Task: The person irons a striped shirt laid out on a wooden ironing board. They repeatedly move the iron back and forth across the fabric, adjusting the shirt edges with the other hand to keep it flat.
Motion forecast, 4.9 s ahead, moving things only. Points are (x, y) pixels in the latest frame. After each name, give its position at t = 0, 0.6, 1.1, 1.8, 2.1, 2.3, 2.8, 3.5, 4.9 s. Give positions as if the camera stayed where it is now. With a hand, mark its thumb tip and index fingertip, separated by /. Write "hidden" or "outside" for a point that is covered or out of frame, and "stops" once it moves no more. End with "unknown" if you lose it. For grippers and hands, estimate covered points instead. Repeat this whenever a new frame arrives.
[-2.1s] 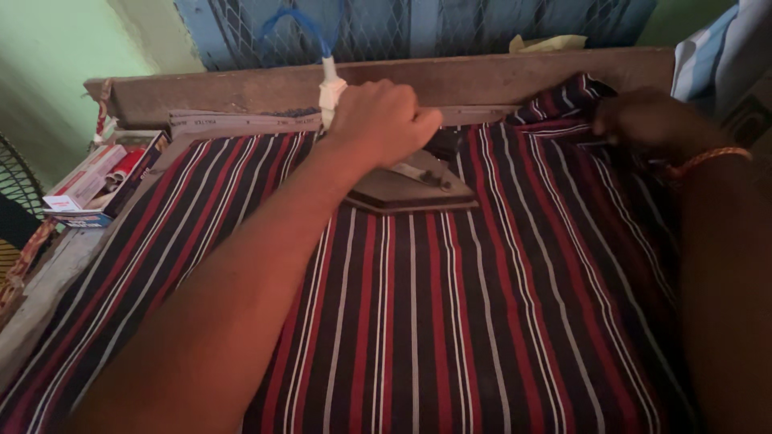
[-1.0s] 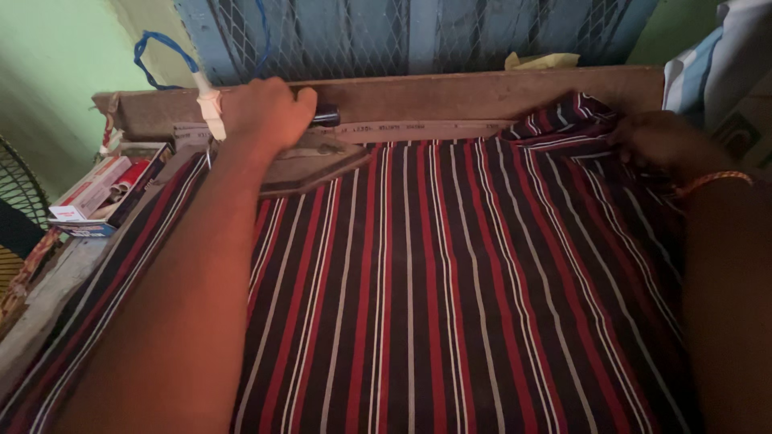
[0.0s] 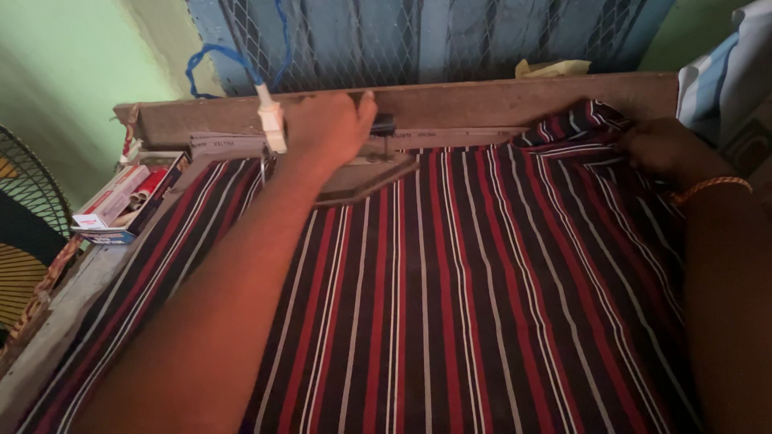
metal iron with black handle: (338, 171) (359, 175) (364, 203) (374, 202) (376, 191) (380, 181) (412, 156) (435, 151) (449, 151)
left hand: (368, 95)/(345, 123) (392, 146)/(363, 139) (380, 177)/(373, 156) (387, 178)/(381, 155) (392, 166)/(375, 155) (400, 155)/(386, 141) (425, 127)/(421, 118) (450, 127)/(446, 114) (494, 110)/(457, 113)
right hand: (625, 144)/(626, 156) (637, 141)/(619, 146) (625, 144)/(622, 154) (623, 145)/(615, 147) (627, 142)/(613, 145) (629, 141)/(619, 142) (623, 139)/(616, 142) (610, 136)/(611, 144) (545, 157)/(539, 140)

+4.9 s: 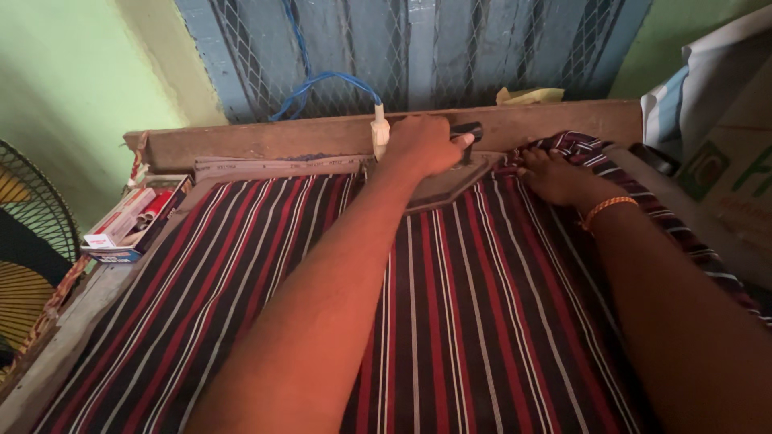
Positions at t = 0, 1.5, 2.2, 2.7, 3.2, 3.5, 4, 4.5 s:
metal iron with black handle: (432, 176) (256, 200) (253, 200) (282, 205) (341, 208) (377, 212) (408, 227) (387, 229)
left hand: (470, 140)/(438, 142) (282, 149)/(265, 165) (260, 143)/(254, 152) (292, 144)/(284, 156) (368, 139)/(343, 169) (408, 151)/(389, 172) (443, 164)/(414, 197) (407, 163)/(388, 182)

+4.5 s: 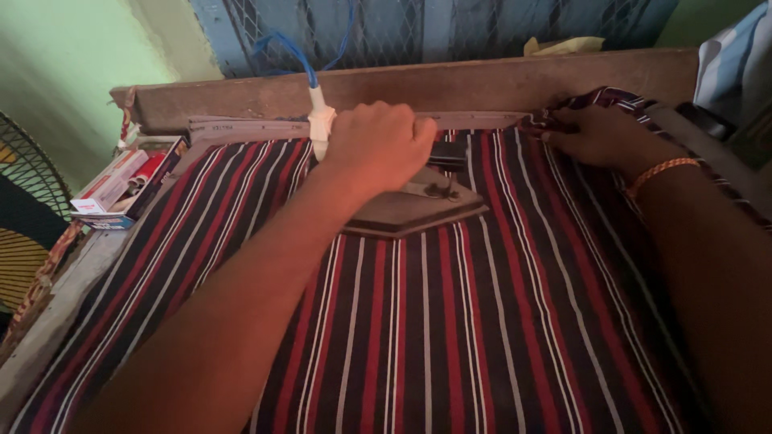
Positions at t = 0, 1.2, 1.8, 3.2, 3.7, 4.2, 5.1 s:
metal iron with black handle: (398, 198) (242, 184) (267, 187) (396, 212) (374, 212) (310, 208) (236, 195)
left hand: (423, 119)/(400, 143) (251, 118)/(238, 148) (277, 109)/(265, 121) (423, 128)/(404, 152) (397, 137)/(376, 153) (335, 142)/(306, 179) (242, 126)/(231, 163)

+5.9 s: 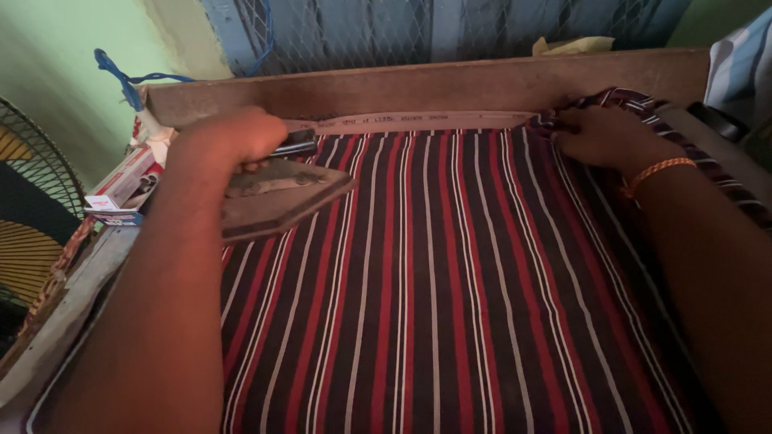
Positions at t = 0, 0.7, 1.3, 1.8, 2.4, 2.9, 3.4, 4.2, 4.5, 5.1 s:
metal iron with black handle: (259, 195) (333, 202) (391, 222) (399, 226) (398, 184) (405, 155) (412, 154) (406, 211) (404, 257) (411, 290)
black, red and white striped shirt: (413, 280) (408, 279) (410, 279) (411, 280) (407, 275) (401, 274) (403, 273) (403, 270) (402, 271) (399, 263)
left hand: (271, 138)/(261, 164) (359, 132)/(343, 140) (428, 154)/(403, 174) (427, 153)/(404, 165) (424, 112)/(406, 115) (429, 89)/(417, 97) (435, 92)/(425, 98) (441, 129)/(422, 148) (445, 169)/(423, 192) (450, 192)/(422, 218)

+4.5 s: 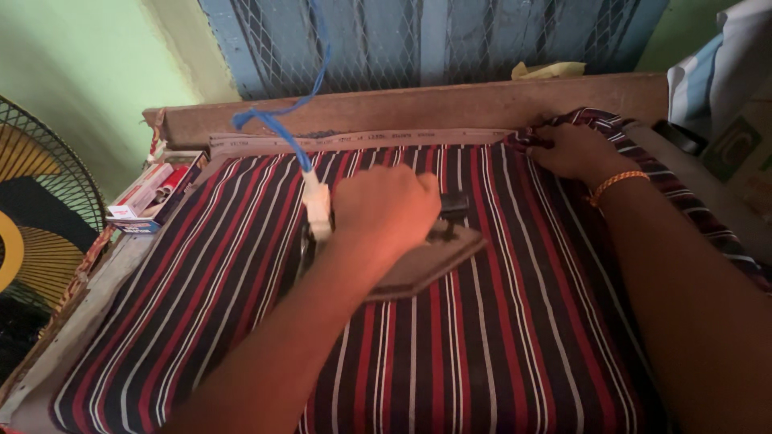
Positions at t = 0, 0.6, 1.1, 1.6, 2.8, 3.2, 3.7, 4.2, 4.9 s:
metal iron with black handle: (388, 254) (392, 280) (389, 241) (392, 202) (381, 203) (332, 232) (264, 275) (262, 279) (276, 218)
left hand: (421, 178)/(404, 199) (423, 196)/(403, 219) (419, 166)/(398, 174) (418, 135)/(405, 145) (434, 135)/(403, 159) (380, 154)/(352, 172) (299, 190)/(274, 224) (298, 191)/(267, 227) (307, 137)/(282, 157)

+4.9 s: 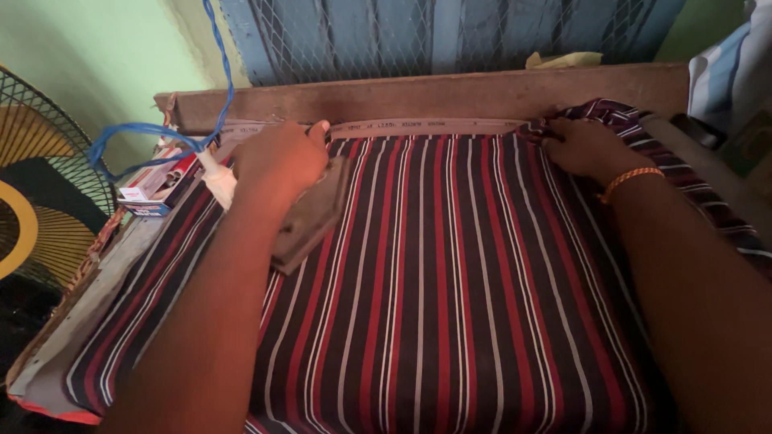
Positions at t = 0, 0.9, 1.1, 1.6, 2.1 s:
metal iron with black handle: (287, 205) (303, 166) (301, 164) (306, 165) (292, 187)
left hand: (320, 123)/(294, 143) (331, 91)/(310, 115) (329, 89)/(311, 114) (330, 90)/(302, 105) (320, 107)/(294, 127)

